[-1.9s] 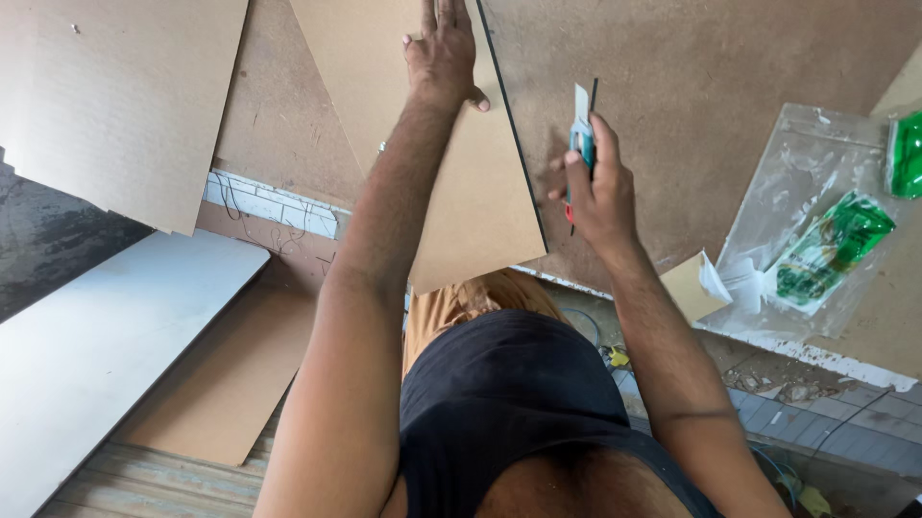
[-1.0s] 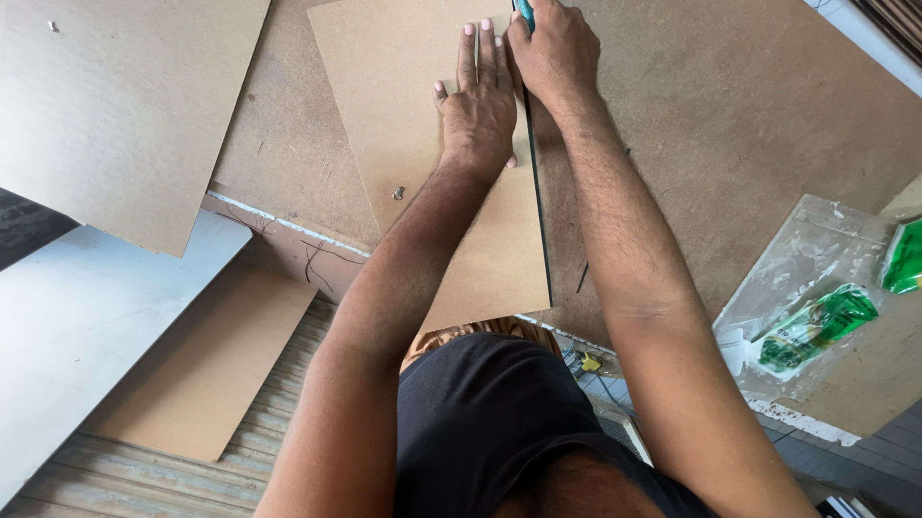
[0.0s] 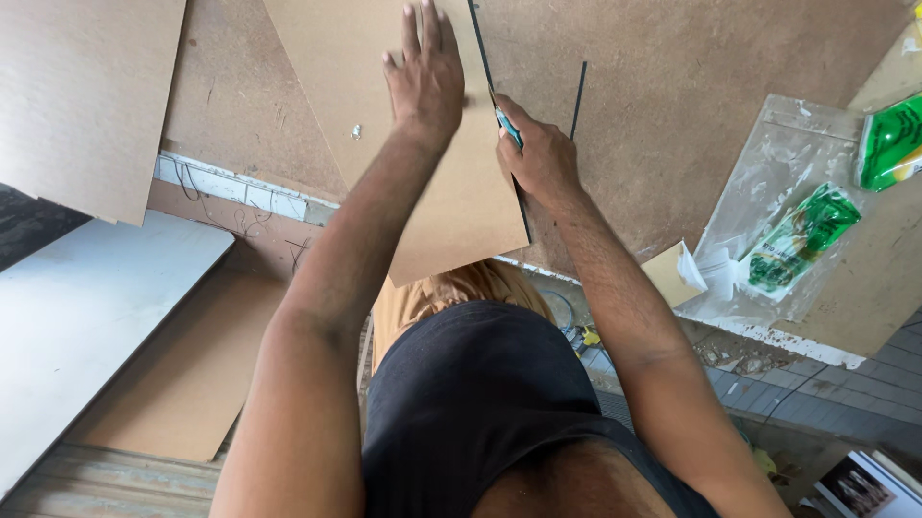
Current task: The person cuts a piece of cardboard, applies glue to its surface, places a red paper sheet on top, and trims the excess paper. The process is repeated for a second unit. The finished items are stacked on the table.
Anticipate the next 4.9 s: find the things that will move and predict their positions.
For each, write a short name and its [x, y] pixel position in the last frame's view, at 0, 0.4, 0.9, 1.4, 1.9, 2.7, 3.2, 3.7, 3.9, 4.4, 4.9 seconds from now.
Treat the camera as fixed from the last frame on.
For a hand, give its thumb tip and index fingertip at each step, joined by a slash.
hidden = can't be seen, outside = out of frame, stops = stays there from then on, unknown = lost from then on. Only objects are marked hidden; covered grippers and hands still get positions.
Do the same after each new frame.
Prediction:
black-faced board with metal hanger: [396, 101] [397, 109] [393, 133] [381, 118] [464, 144] outside outside outside outside outside outside
teal and red utility knife: [510, 131] [487, 96] [524, 259] [558, 236] [571, 257] [579, 257] [563, 215] [563, 215] [563, 215] [563, 215] [533, 189]
left hand: [470, 102]/[436, 2] [480, 234]/[465, 154] [475, 226]/[455, 139] [390, 264]/[315, 249] [405, 316]/[396, 266] [512, 129]/[521, 88] outside outside outside outside [369, 106]/[392, 72]
right hand: [503, 134]/[503, 95] [489, 118]/[491, 77] [529, 287]/[527, 257] [579, 312]/[606, 283] [677, 307]/[606, 270] [764, 200]/[753, 163] outside outside outside outside [524, 215]/[559, 184]

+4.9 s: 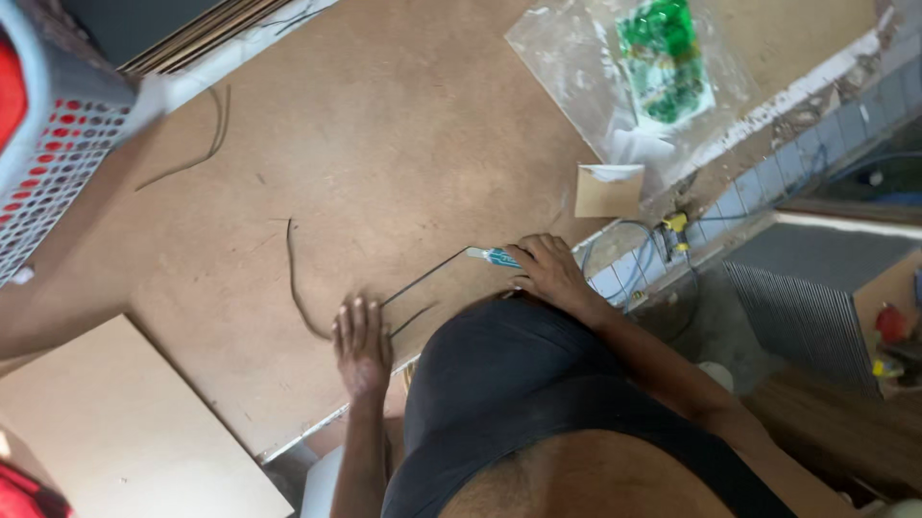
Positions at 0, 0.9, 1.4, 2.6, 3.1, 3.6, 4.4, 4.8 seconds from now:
teal and red utility knife: [503, 258] [496, 219] [517, 225] hidden hidden hidden hidden [575, 148]
small cardboard glue spreader: [608, 190] [591, 189] [620, 189] [720, 4] [691, 7] [684, 19] [686, 5] [688, 72]
long curved offcut strip: [305, 314] [308, 450] hidden hidden hidden hidden hidden hidden
left hand: [385, 328]/[374, 303] [392, 373]/[389, 377] [582, 141]/[577, 138] outside outside [662, 11]/outside outside outside
right hand: [511, 286]/[506, 251] [584, 211]/[616, 211] [644, 206]/[657, 200] [739, 10]/outside [709, 10]/outside [709, 14]/outside [712, 5]/outside [718, 67]/[698, 62]

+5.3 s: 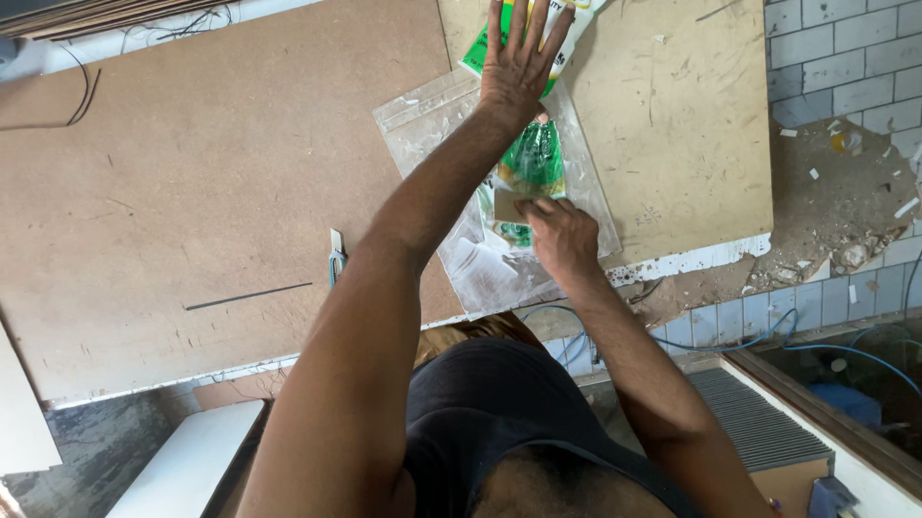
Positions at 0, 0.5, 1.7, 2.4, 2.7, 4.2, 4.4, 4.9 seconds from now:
small cardboard glue spreader: [514, 207] [510, 161] [497, 198] [522, 238] [553, 232] [434, 332] [432, 363] [457, 427]
right hand: [534, 211]/[523, 203] [527, 164]/[516, 151] [520, 201]/[506, 190] [545, 250]/[532, 231] [565, 248]/[562, 232] [435, 342]/[439, 316] [434, 375]/[439, 346] [450, 451]/[461, 424]

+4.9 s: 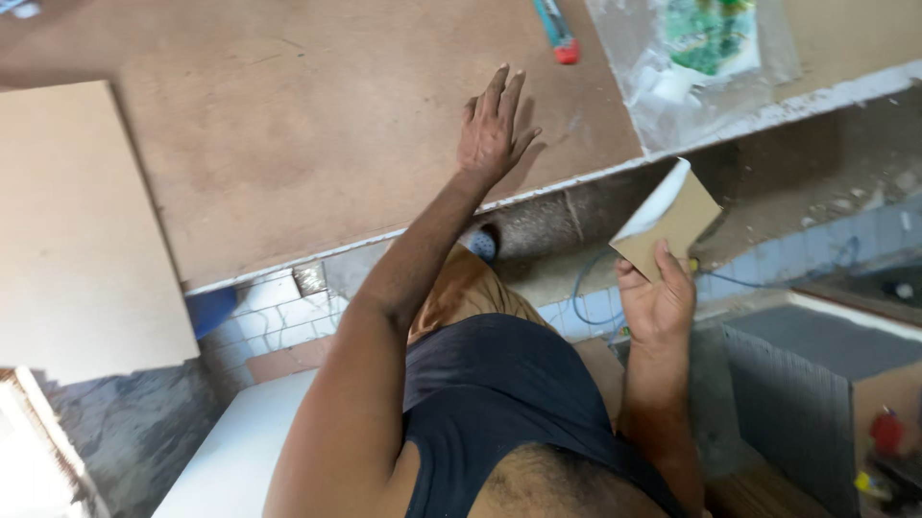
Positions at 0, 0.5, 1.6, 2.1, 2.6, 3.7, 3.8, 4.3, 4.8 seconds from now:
small cardboard glue spreader: [667, 222] [614, 230] [490, 244] [445, 177] [442, 175] [480, 190] [501, 179] [441, 232] [400, 224]
plain rectangular brown board: [79, 230] [21, 288] [277, 203] [400, 134] [407, 138] [337, 160] [329, 144] [377, 127] [362, 130]
left hand: [529, 136]/[507, 78] [161, 270]/[89, 286] [320, 298]/[333, 269] [346, 187]/[335, 145] [348, 186]/[328, 135] [347, 227]/[330, 244] [360, 228]/[343, 247] [362, 199]/[333, 142] [363, 202]/[335, 145]
right hand: [663, 247]/[665, 226] [627, 238]/[619, 229] [490, 267]/[496, 243] [459, 207]/[455, 186] [445, 211]/[440, 195] [485, 207]/[483, 197] [504, 193]/[502, 185] [445, 248]/[438, 232] [416, 242]/[415, 232]

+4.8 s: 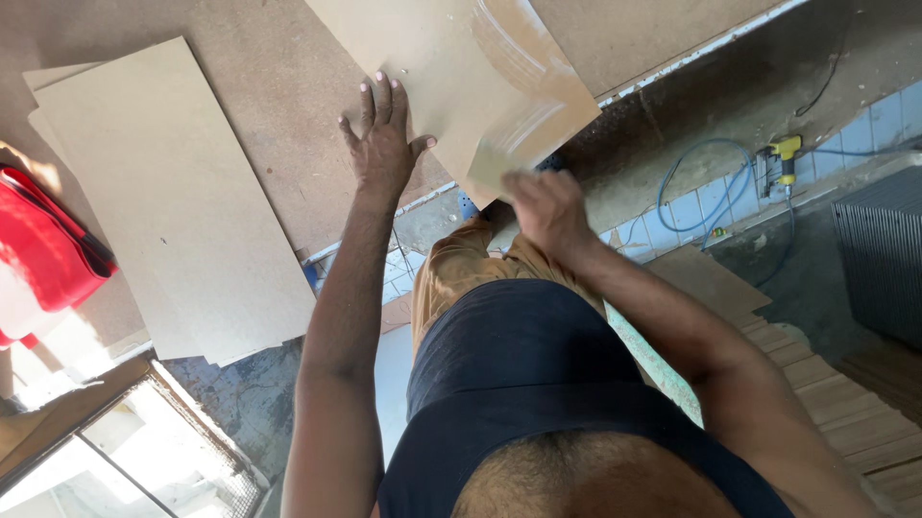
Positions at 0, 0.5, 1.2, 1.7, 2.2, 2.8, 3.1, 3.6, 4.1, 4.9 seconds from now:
small cardboard glue spreader: [494, 170] [456, 174] [686, 96] [640, 69] [681, 58] [411, 238] [631, 33] [423, 196] [408, 215] [496, 210]
plain rectangular brown board: [461, 65] [460, 52] [505, 97] [518, 71] [540, 69] [523, 83] [525, 89] [522, 81] [518, 77] [520, 93]
left hand: [435, 146]/[395, 83] [435, 142]/[396, 78] [405, 161]/[373, 133] [400, 171]/[359, 107] [417, 164]/[366, 84] [412, 163]/[357, 86] [412, 162]/[358, 87] [392, 134]/[364, 85] [386, 129]/[360, 81] [397, 160]/[372, 129]
right hand: [516, 188]/[512, 176] [478, 193]/[476, 181] [699, 103]/[695, 92] [650, 100]/[645, 78] [665, 98]/[671, 73] [439, 240]/[433, 229] [628, 61]/[634, 46] [457, 197]/[450, 187] [432, 221]/[425, 211] [513, 218]/[511, 201]

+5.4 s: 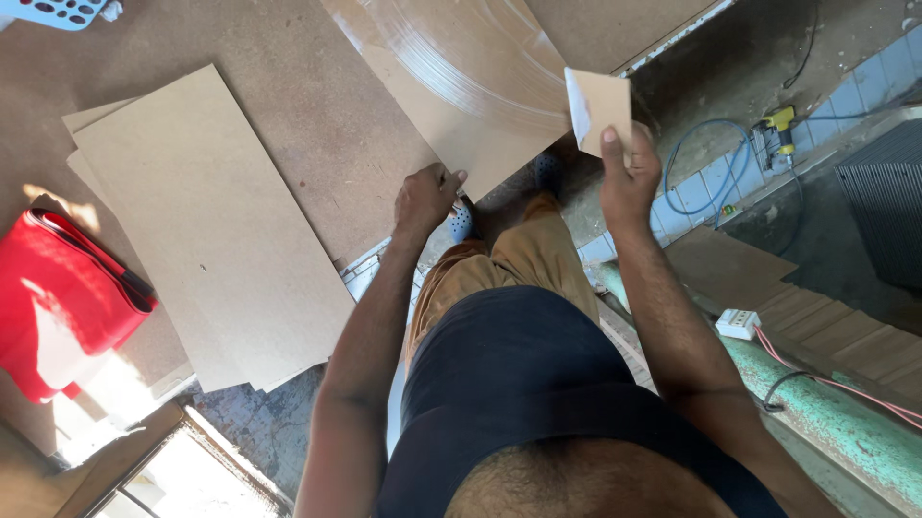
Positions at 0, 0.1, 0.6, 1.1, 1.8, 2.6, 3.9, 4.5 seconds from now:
small cardboard glue spreader: [599, 112] [578, 103] [542, 178] [519, 126] [695, 96] [644, 97] outside outside
plain rectangular brown board: [454, 65] [460, 63] [484, 59] [486, 66] [529, 48] [521, 37] [485, 39] [442, 67]
left hand: [463, 171]/[450, 190] [458, 166]/[438, 174] [452, 150]/[416, 95] [437, 141]/[420, 102] [521, 175]/[486, 124] [457, 181]/[411, 148] [442, 176]/[383, 152] [404, 211]/[361, 224]
right hand: [608, 133]/[607, 118] [586, 134]/[589, 113] [557, 194]/[549, 179] [529, 142]/[525, 132] [710, 102]/[706, 90] [665, 110]/[656, 90] outside outside

